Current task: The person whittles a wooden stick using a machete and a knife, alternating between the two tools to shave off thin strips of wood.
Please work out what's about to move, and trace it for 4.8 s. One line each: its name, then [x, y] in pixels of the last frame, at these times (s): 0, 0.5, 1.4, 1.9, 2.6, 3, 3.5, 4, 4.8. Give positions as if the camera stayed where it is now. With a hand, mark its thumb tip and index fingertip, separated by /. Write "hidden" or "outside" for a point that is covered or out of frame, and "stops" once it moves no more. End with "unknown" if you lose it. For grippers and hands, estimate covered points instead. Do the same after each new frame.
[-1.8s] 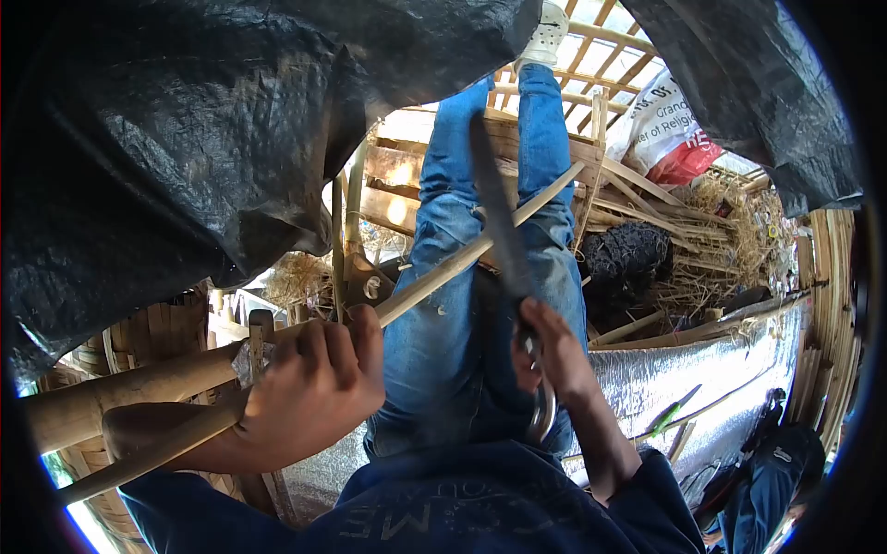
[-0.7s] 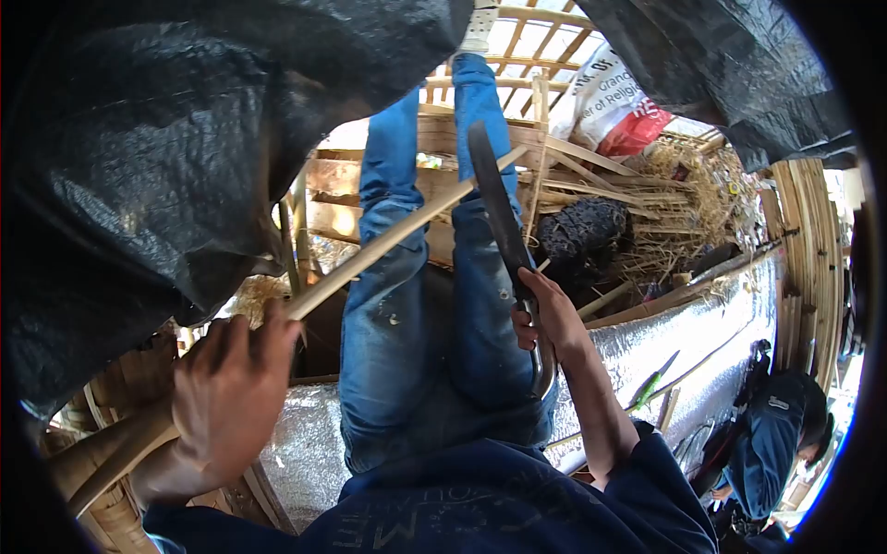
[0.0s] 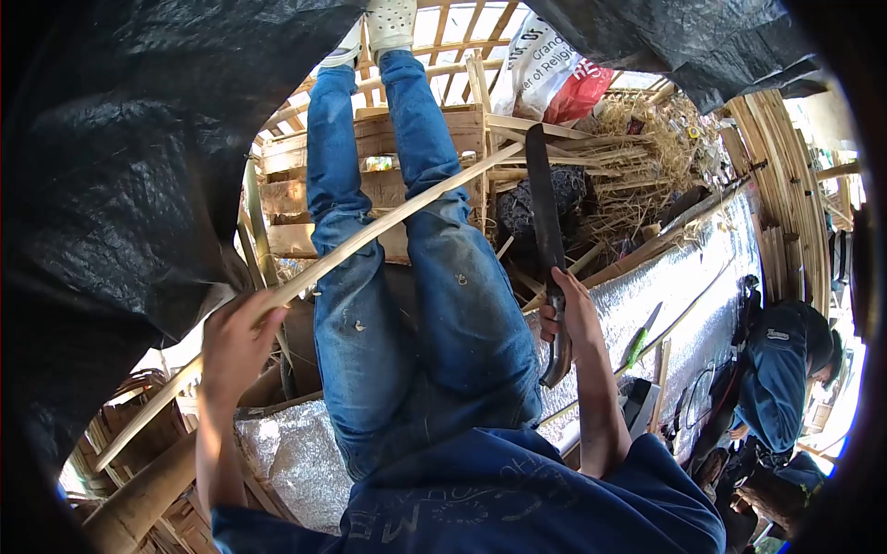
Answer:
long pale bamboo stick: [312, 273] [340, 245] [264, 255] [357, 239] [337, 242] stops
machete with long dark blade: [549, 238] [516, 230] [511, 221] [523, 224] [511, 231] [506, 233] [515, 237] [589, 230] [607, 240]
left hand: [281, 309]/[272, 294] [304, 281]/[295, 253] unknown
right hand: [558, 267]/[551, 282] [528, 261]/[525, 273] [520, 243]/[514, 256] [533, 244]/[532, 262] [518, 253]/[516, 268] [513, 258]/[514, 272] [521, 258]/[521, 274] [593, 252]/[586, 268] [611, 264]/[600, 279]

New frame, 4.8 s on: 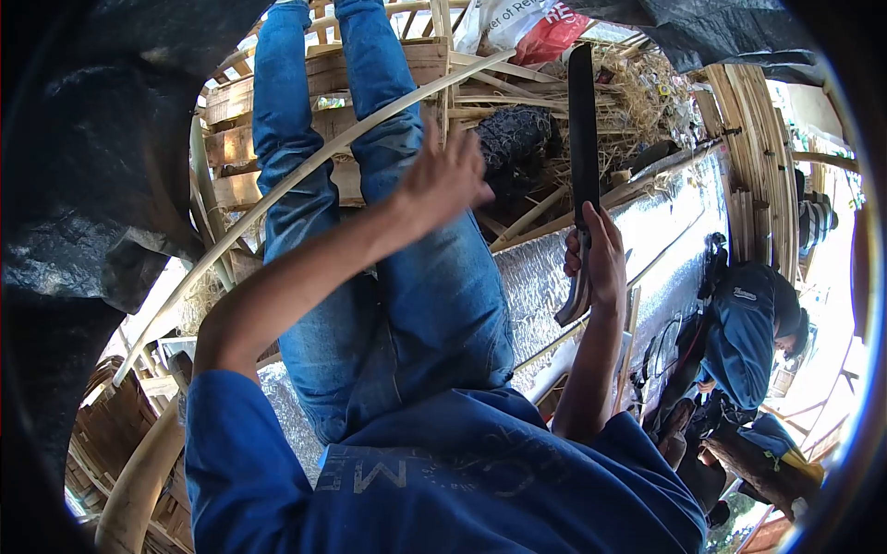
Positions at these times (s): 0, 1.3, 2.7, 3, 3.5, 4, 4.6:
long pale bamboo stick: [298, 175] [303, 171] [350, 384] [353, 377] [353, 372] [391, 306] [390, 263]
machete with long dark blade: [585, 177] [542, 174] [452, 226] [493, 191] [513, 167] [540, 169] [475, 169]
left hand: [490, 190]/[477, 152] [314, 170]/[303, 156] [338, 405]/[331, 411] [339, 400]/[333, 413] [338, 403]/[329, 416] [416, 310]/[385, 314] [401, 258]/[399, 274]
right hand: [589, 203]/[576, 219] [536, 219]/[540, 216] [510, 275]/[518, 267] [522, 248]/[530, 253] [531, 222]/[531, 228] [537, 237]/[545, 244] [520, 236]/[531, 244]

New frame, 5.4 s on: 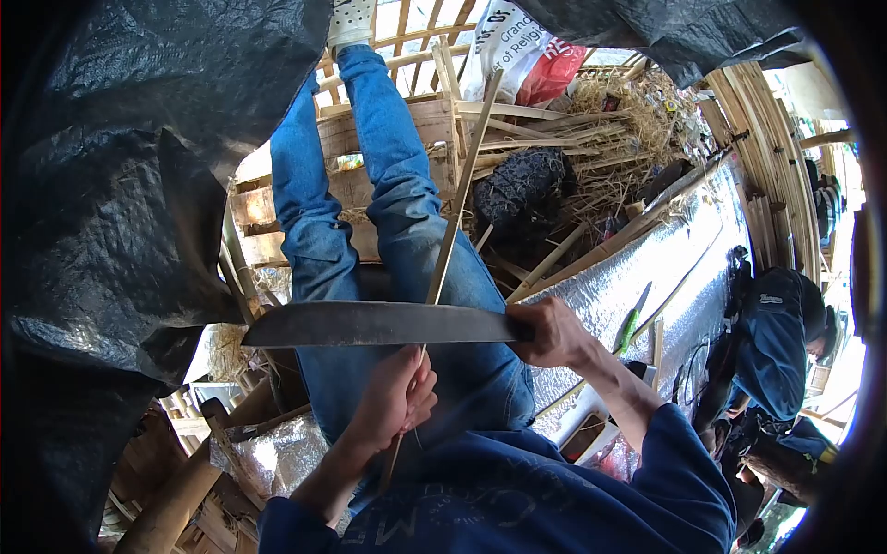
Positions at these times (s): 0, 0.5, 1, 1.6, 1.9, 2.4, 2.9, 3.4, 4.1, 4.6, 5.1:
long pale bamboo stick: [424, 332] [432, 356] [420, 373] [400, 357] [378, 363] [377, 410] [325, 490] [351, 469] [338, 444] [315, 318] [372, 212]
machete with long dark blade: [423, 324] [409, 358] [407, 334] [450, 227] [412, 278] [397, 288] [395, 321] [416, 283] [475, 224] [553, 220] [530, 224]
left hand: [413, 340]/[421, 381] [421, 377]/[430, 410] [412, 385]/[431, 408] [385, 383]/[402, 382] [365, 379]/[396, 379] [364, 429]/[390, 436] [316, 526]/[342, 536] [337, 494]/[357, 507] [323, 477]/[334, 492] [295, 348]/[292, 381] [396, 194]/[378, 222]
right hand: [515, 338]/[517, 326] [505, 335]/[504, 332] [493, 336]/[489, 322] [511, 294]/[521, 291] [500, 313]/[503, 295] [487, 311]/[480, 289] [492, 337]/[482, 319] [514, 327]/[505, 313] [532, 302]/[520, 289] [543, 284]/[537, 265] [525, 289]/[522, 266]

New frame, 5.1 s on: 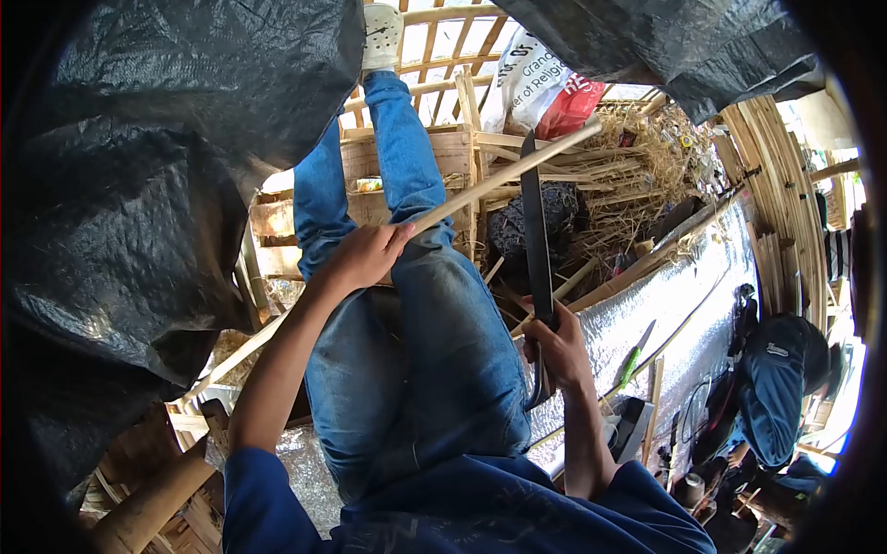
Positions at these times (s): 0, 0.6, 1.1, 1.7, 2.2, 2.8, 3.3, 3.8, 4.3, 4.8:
long pale bamboo stick: [388, 241] [390, 270] [356, 291] [374, 271] [436, 255] [430, 259] [445, 255] [435, 259] [456, 280] [448, 288]
machete with long dark blade: [538, 263] [566, 248] [510, 254] [497, 283] [524, 260] [503, 268] [575, 261] [652, 344] [642, 360] [634, 349]
left hand: [412, 226]/[393, 250] [452, 242]/[438, 241] [306, 319]/[293, 323] [372, 275]/[353, 274] [420, 255]/[397, 265] [423, 258]/[398, 271] [418, 264]/[393, 273] [365, 307]/[351, 316] [398, 312]/[375, 323] [375, 334]/[363, 343]
right hand: [528, 325]/[527, 303] [552, 288]/[557, 276] [513, 297]/[515, 280] [503, 317]/[514, 294] [524, 315]/[533, 327] [503, 301]/[507, 320] [555, 297]/[542, 324] [601, 369]/[606, 370] [592, 379]/[605, 385] [628, 362]/[643, 359]

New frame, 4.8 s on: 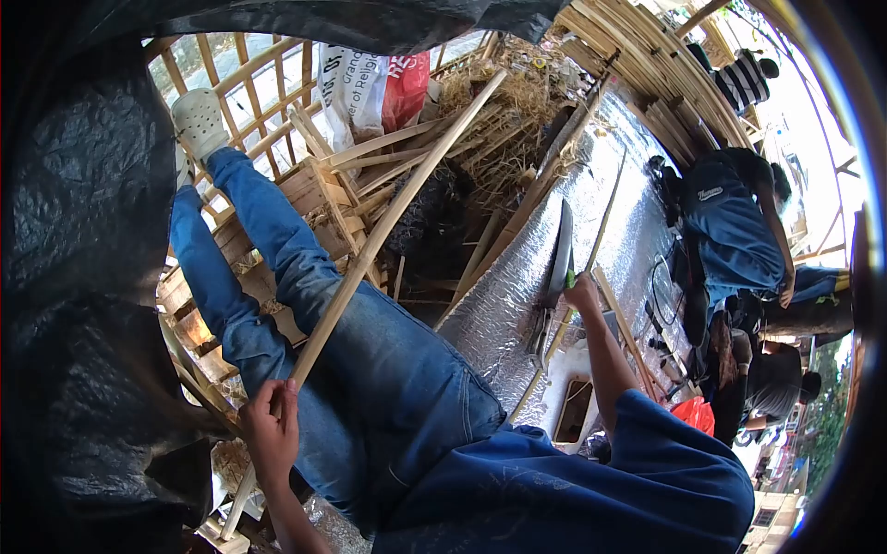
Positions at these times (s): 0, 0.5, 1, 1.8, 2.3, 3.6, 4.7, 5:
long pale bamboo stick: [333, 312] [314, 334] [283, 327] [297, 361] [304, 401] [280, 383] [278, 396] [281, 409]
small green-handled knife: [570, 271] [613, 225] [298, 312] [323, 331] [420, 158] [300, 341] [298, 279] [287, 373]
left hand: [290, 382]/[290, 394] [296, 389]/[284, 398] [274, 390]/[272, 398] [285, 418]/[282, 430] [285, 467]/[283, 477] [287, 410]/[298, 421] [284, 422]/[285, 432] [286, 442]/[288, 451]
right hand: [565, 286]/[579, 276] [600, 241]/[610, 240] [319, 327]/[328, 313] [350, 327]/[356, 329] [425, 168]/[433, 179] [312, 349]/[334, 334] [305, 291]/[328, 290] [309, 373]/[326, 362]

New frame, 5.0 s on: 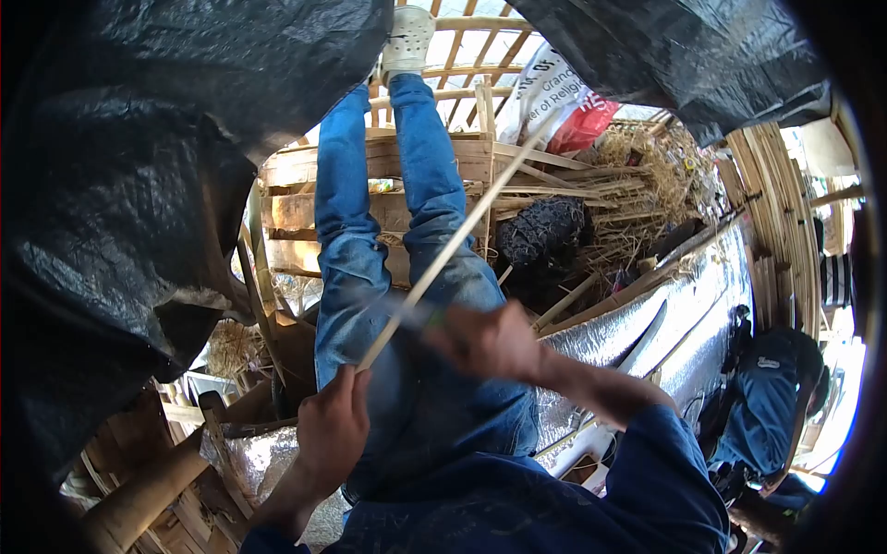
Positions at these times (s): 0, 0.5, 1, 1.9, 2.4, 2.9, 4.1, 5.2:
long pale bamboo stick: [380, 343] [387, 386] [420, 337] [413, 421] [432, 446] [428, 434] [411, 440] [429, 331]
small green-handled knife: [413, 314] [554, 206] [431, 343] [489, 222] [521, 160] [432, 441] [425, 409] [641, 200]
left hand: [366, 377]/[357, 385] [365, 408]/[365, 437] [401, 368]/[409, 375] [396, 445]/[407, 467] [412, 464]/[425, 480] [408, 460]/[421, 481] [398, 469]/[409, 483] [387, 372]/[374, 368]
right hand: [440, 327]/[456, 326] [545, 209]/[526, 234] [441, 367]/[463, 357] [493, 238]/[510, 249] [533, 168]/[540, 181] [453, 453]/[483, 433] [441, 421]/[466, 405] [619, 197]/[606, 198]

